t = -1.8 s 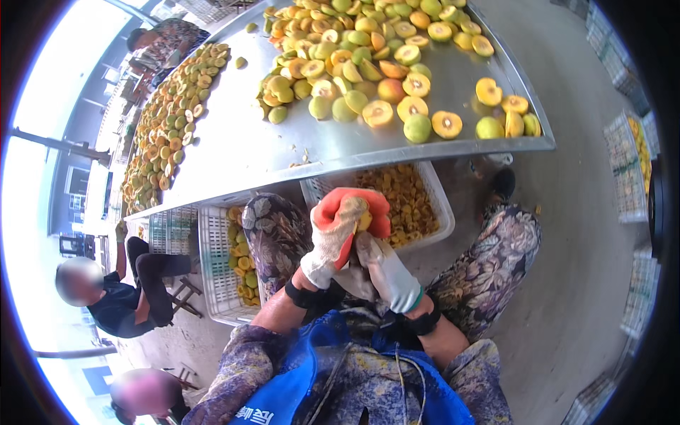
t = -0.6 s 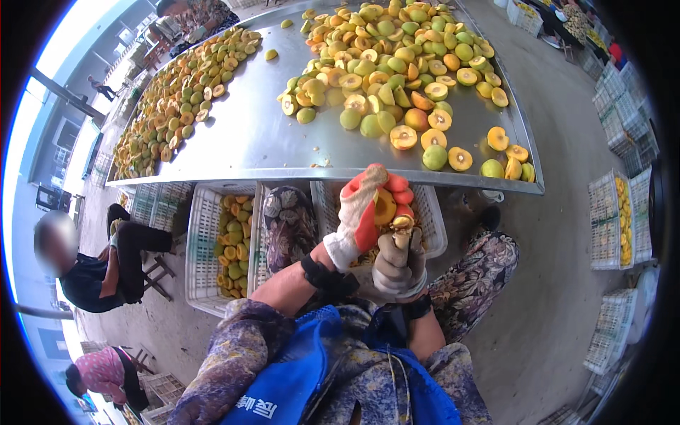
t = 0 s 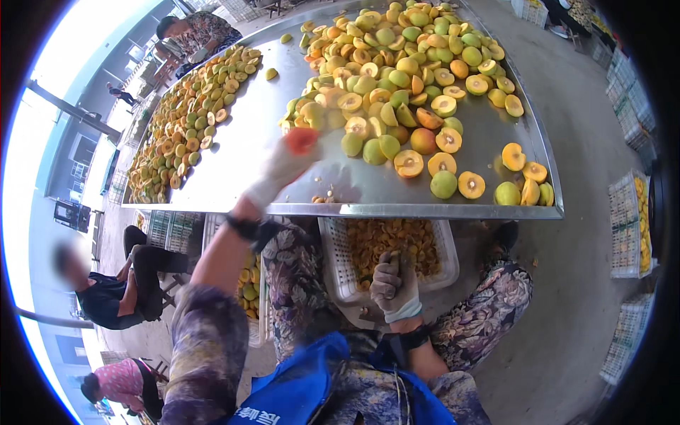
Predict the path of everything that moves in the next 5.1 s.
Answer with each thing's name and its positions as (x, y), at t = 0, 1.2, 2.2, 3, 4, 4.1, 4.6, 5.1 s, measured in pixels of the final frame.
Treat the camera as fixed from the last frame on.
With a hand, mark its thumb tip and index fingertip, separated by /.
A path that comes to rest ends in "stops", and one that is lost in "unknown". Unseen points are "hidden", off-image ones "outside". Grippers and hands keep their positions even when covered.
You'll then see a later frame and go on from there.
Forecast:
small metal pitting knife: (395, 256) (381, 257) (395, 261) (415, 251) (384, 260) (384, 260) (381, 263) (375, 264)
yellow-green peach half: (352, 143) (380, 256) (394, 246) (393, 257) (390, 257) (390, 257) (387, 261) (385, 261)
left hand: (319, 146)/(314, 135) (374, 234)/(394, 229) (404, 242)/(405, 233) (395, 259)/(406, 240) (388, 236)/(400, 234) (386, 237)/(399, 234) (382, 235)/(400, 240) (388, 236)/(396, 249)
right hand: (409, 251)/(394, 254) (377, 263)/(373, 259) (397, 255)/(369, 269) (400, 258)/(396, 251) (380, 265)/(373, 264) (381, 266)/(375, 263) (381, 265)/(372, 260) (371, 271)/(361, 267)

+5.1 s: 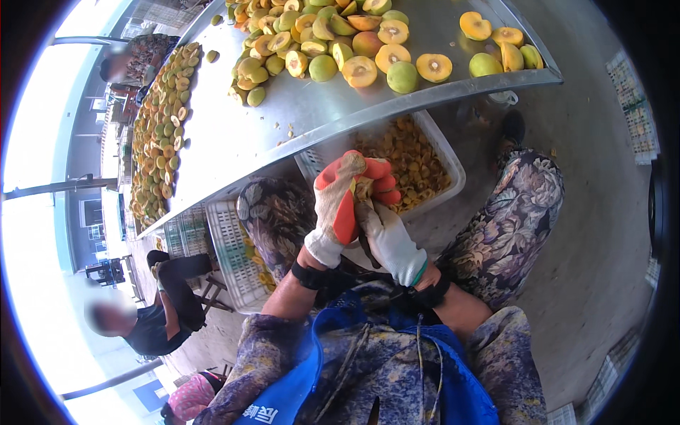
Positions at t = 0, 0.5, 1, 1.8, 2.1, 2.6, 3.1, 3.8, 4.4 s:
small metal pitting knife: (363, 195) hidden hidden (391, 179) (374, 183) (398, 165) (388, 164) (366, 183) (364, 187)
yellow-green peach half: (360, 187) (360, 187) (374, 181) hidden hidden hidden hidden hidden hidden
yellow peach half: (296, 63) (296, 63) (296, 63) hidden hidden (369, 178) (356, 176) (358, 174) (364, 177)
left hand: (356, 157)/(375, 170) (357, 163)/(377, 180) (383, 151)/(404, 177) (300, 60)/(301, 44) (305, 93)/(312, 86) (367, 159)/(375, 139) (350, 157)/(361, 144) (342, 154)/(357, 136) (351, 155)/(367, 146)
right hand: (359, 205)/(351, 204) (357, 203)/(356, 231) (396, 184)/(390, 229) (396, 175)/(376, 196) (380, 178)/(363, 200) (376, 177)/(371, 168) (373, 183)/(377, 174) (363, 192)/(369, 197) (362, 194)/(361, 193)

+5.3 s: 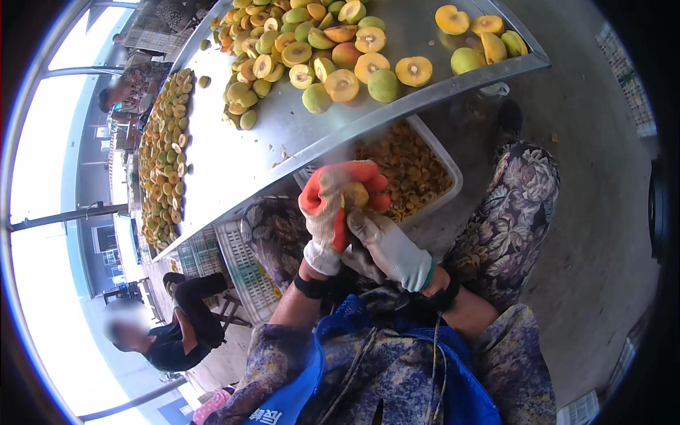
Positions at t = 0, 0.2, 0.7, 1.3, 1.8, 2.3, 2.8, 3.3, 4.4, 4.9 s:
small metal pitting knife: hidden hidden hidden (381, 190) (366, 191) (356, 180) (360, 185) (360, 189) hidden hidden
green-skinned peach half: (317, 98) (317, 98) (317, 98) (317, 98) (283, 121) (336, 175) (346, 182) (349, 186) hidden hidden
left hand: (339, 183)/(362, 168) (342, 184)/(365, 169) (356, 174)/(381, 171) (293, 114)/(288, 94) (255, 118)/(271, 93) (314, 163)/(334, 133) (328, 170)/(348, 144) (332, 178)/(353, 155) (349, 177)/(366, 164) (353, 180)/(369, 167)
right hand: (352, 206)/(346, 235) (362, 204)/(357, 246) (377, 195)/(372, 243) (382, 184)/(368, 208) (375, 190)/(357, 220) (355, 188)/(352, 200) (355, 194)/(352, 198) (355, 201)/(355, 193) (354, 202)/(340, 198) (361, 194)/(355, 227)

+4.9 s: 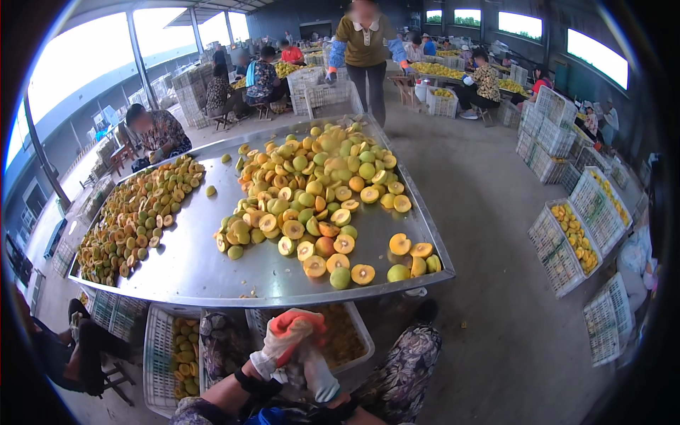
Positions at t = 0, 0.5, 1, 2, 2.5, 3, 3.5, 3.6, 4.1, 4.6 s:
orange peach half: (328, 228) (328, 228) (328, 228) (328, 228) (328, 228) (328, 228) (328, 228) (328, 228) (319, 240) (309, 254)
left hand: (308, 323)/(317, 319) (312, 320)/(322, 318) (317, 318)/(327, 315) (329, 318)/(339, 318) (332, 310)/(344, 317) (339, 322)/(347, 325) (228, 290)/(244, 289) (193, 301)/(193, 299) (332, 234)/(335, 221) (307, 269)/(316, 244)
right hand: (304, 335)/(293, 355) (306, 336)/(295, 341) (312, 334)/(304, 356) (323, 337)/(314, 358) (320, 336)/(308, 348) (336, 337)/(328, 362) (326, 332)/(320, 349) (320, 346)/(322, 351) (327, 342)/(316, 349) (326, 337)/(310, 348)

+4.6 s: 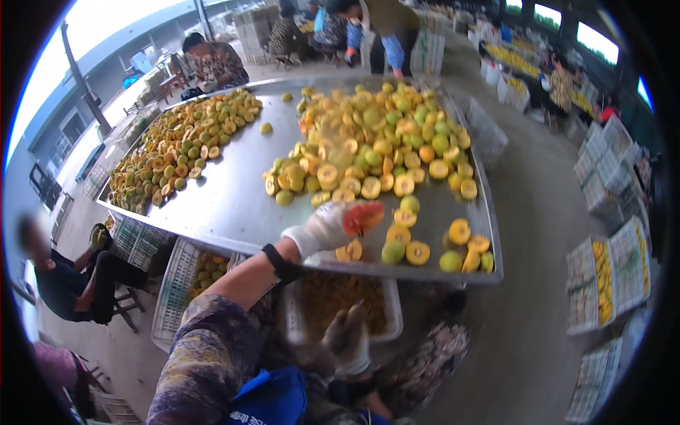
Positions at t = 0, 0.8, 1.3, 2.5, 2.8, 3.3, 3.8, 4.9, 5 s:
small metal pitting knife: (359, 306) (380, 300) (348, 302) hidden hidden hidden (374, 312) (352, 302) (357, 297)
orange peach half: (369, 218) (359, 300) (348, 293) (348, 304) (348, 305) (349, 295) (351, 284) hidden hidden
left hand: (362, 233)/(379, 209) (356, 289)/(366, 271) (339, 272)/(354, 268) (351, 293)/(357, 283) (354, 289)/(363, 290) (374, 300)/(378, 298) (356, 254)/(368, 261) (340, 234)/(346, 225) (338, 236)/(337, 219)
right hand: (361, 309)/(342, 316) (365, 306)/(365, 293) (345, 308)/(341, 310) (340, 318)/(326, 320) (342, 318)/(325, 325) (357, 319)/(342, 335) (387, 314)/(369, 331) (361, 310)/(352, 296) (355, 304)/(356, 292)

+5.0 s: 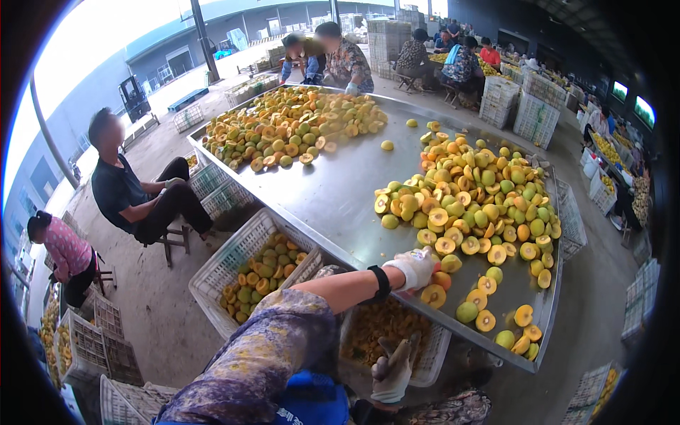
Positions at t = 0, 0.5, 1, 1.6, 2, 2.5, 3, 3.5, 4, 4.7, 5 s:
small metal pitting knife: (414, 340) (419, 344) (423, 347) (425, 354) (427, 354) (410, 344) (396, 346) (392, 354) hidden hidden hidden
left hand: (424, 279)/(428, 263) (426, 337)/(440, 333) (421, 323)/(429, 316) (414, 324)/(428, 323) (415, 334)/(427, 322) (413, 319)/(419, 312) (417, 327)/(424, 330) (421, 334)/(424, 338) (431, 338)/(429, 340) (440, 358)/(441, 354) (434, 364)/(440, 361)
right hand: (411, 346)/(414, 335) (411, 358)/(418, 345) (407, 354)/(406, 344) (418, 356)/(410, 343) (419, 353)/(416, 345) (410, 351)/(397, 346) (389, 348)/(387, 348) (390, 351)/(386, 341) (399, 351)/(386, 339) (418, 358)/(396, 368) (423, 363)/(401, 375)

